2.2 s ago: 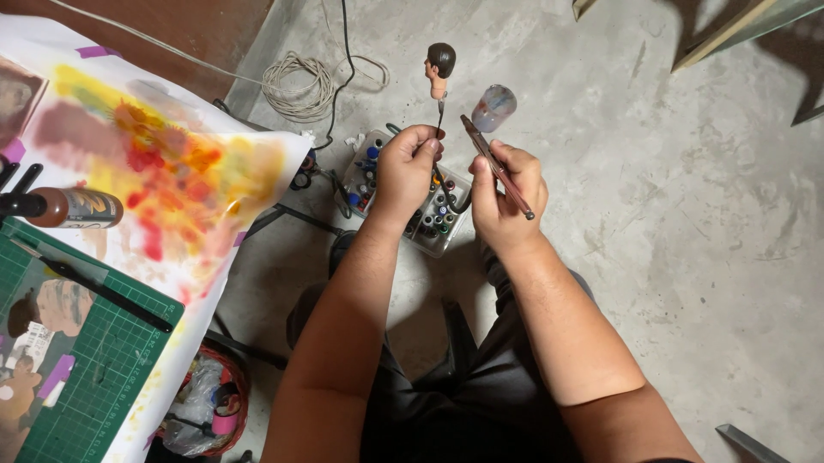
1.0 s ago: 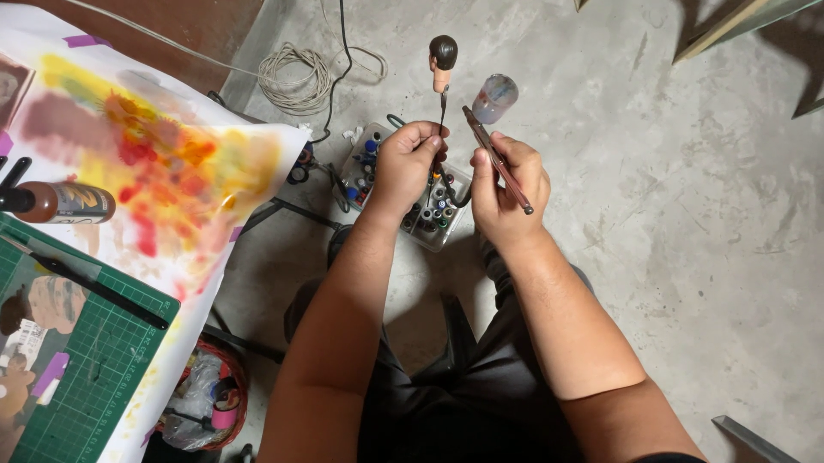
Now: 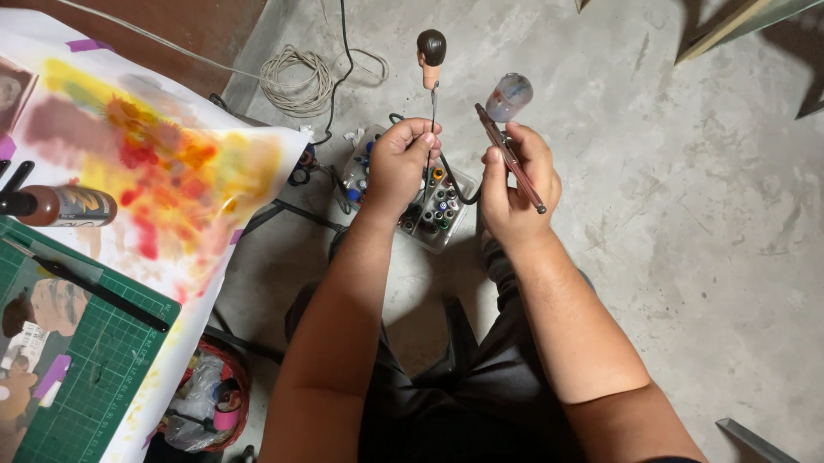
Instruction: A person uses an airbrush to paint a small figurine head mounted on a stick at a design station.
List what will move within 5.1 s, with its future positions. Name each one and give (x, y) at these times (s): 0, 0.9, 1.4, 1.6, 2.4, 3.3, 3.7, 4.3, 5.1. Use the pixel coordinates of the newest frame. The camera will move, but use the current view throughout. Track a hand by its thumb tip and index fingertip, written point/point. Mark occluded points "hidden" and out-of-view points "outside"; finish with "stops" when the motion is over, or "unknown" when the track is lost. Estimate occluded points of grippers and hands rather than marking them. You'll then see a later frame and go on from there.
dark-haired figurine head on a stick: (430, 63) (441, 64) (451, 70) (451, 69) (450, 71) (449, 69) (450, 69) (449, 72) (488, 98)
red-handled airbrush with paint cup: (506, 152) (508, 164) (507, 161) (506, 161) (507, 159) (508, 160) (511, 161) (510, 161) (546, 111)
left hand: (429, 135)/(439, 130) (433, 140)/(445, 137) (438, 142)/(450, 137) (438, 142)/(450, 139) (437, 143)/(449, 139) (437, 141)/(449, 140) (437, 142)/(449, 140) (433, 139)/(446, 137) (460, 161)/(473, 157)
right hand: (500, 148)/(511, 128) (502, 159)/(515, 141) (500, 160)/(514, 149) (498, 160)/(512, 149) (500, 157)/(514, 145) (500, 156)/(510, 138) (503, 159)/(516, 141) (502, 158)/(514, 137) (502, 121)/(526, 112)

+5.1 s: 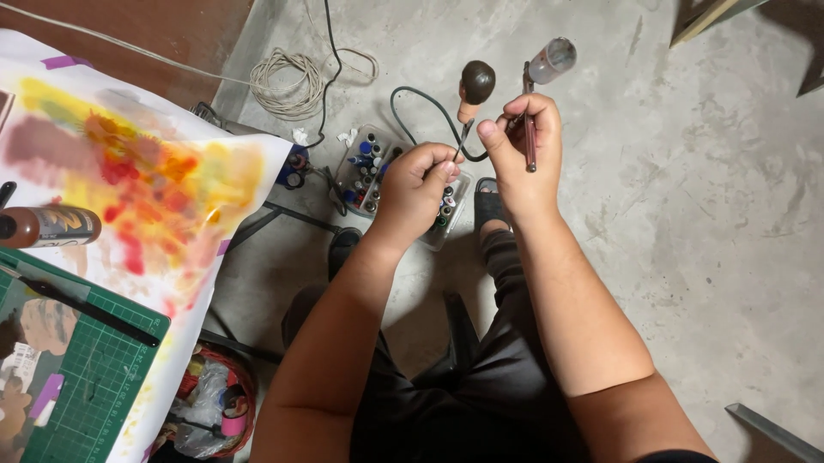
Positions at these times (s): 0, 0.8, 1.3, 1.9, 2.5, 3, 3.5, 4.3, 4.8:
dark-haired figurine head on a stick: (472, 96) (483, 102) (487, 103) (413, 73) (400, 73) (401, 73) (418, 70) stops
red-handled airbrush with paint cup: (530, 108) (526, 107) (524, 108) (516, 129) (496, 133) (497, 146) (487, 169) stops
left hand: (448, 162)/(460, 158) (453, 161)/(461, 162) (454, 162)/(462, 163) (407, 140)/(416, 132) (397, 136)/(408, 132) (396, 139)/(408, 134) (409, 138)/(421, 137) stops
right hand: (486, 120)/(511, 110) (472, 128)/(507, 106) (461, 135)/(505, 105) (476, 151)/(485, 129) (458, 156)/(466, 134) (483, 148)/(481, 134) (476, 165)/(485, 146) (480, 167)/(492, 158) (478, 164)/(491, 156)

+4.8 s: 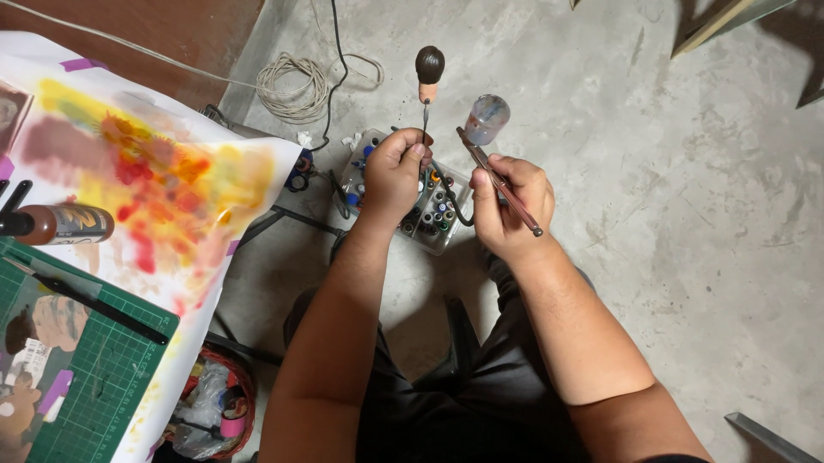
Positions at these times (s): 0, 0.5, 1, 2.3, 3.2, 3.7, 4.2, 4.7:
dark-haired figurine head on a stick: (429, 78) (413, 71) (402, 68) (513, 334) (517, 321) stops
red-handled airbrush with paint cup: (492, 174) (499, 171) (497, 171) (322, 170) (342, 161) (342, 162) (350, 162) (348, 159)
left hand: (418, 142)/(432, 143) (413, 143)/(426, 141) (416, 141)/(423, 142) (420, 337)/(433, 343) (425, 326)/(439, 337) stops
right hand: (483, 169)/(495, 162) (494, 168)/(502, 153) (486, 166)/(478, 153) (312, 175)/(317, 160) (332, 168)/(327, 143) (333, 168)/(328, 147) (338, 168)/(342, 155) (338, 165)/(333, 141)

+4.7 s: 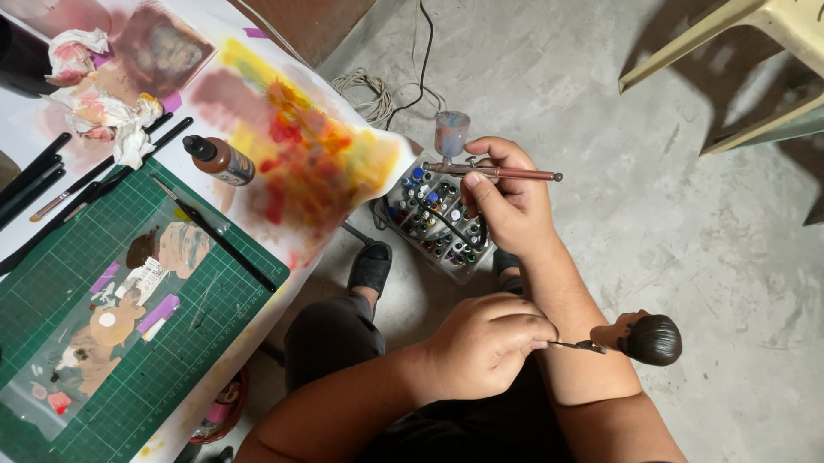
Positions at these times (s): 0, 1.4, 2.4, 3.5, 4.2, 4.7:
red-handled airbrush with paint cup: (482, 170) (475, 175) (479, 169) (470, 181) stops
right hand: (472, 173)/(471, 152) (463, 179)/(465, 159) (469, 174)/(471, 153) (458, 183)/(464, 174) (455, 185)/(458, 171) (460, 181)/(469, 172)

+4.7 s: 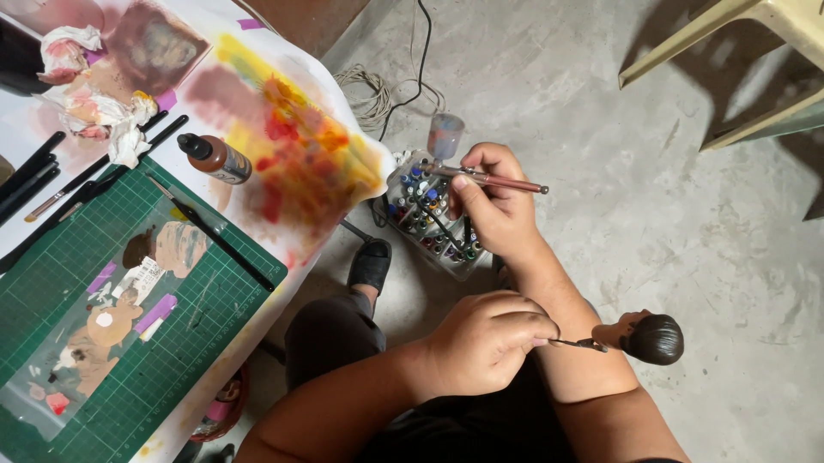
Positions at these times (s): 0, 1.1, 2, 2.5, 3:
dark-haired figurine head on a stick: (633, 337) (632, 336) (626, 319) outside outside
red-handled airbrush with paint cup: (474, 176) (475, 173) (453, 181) (453, 170) (442, 171)
left hand: (531, 329)/(550, 339) (535, 329)/(550, 338) (526, 322)/(544, 328) (68, 254)/(88, 252) outside
right hand: (459, 177)/(468, 168) (465, 175)/(471, 165) (443, 185)/(443, 167) (441, 173)/(442, 159) (431, 173)/(429, 160)

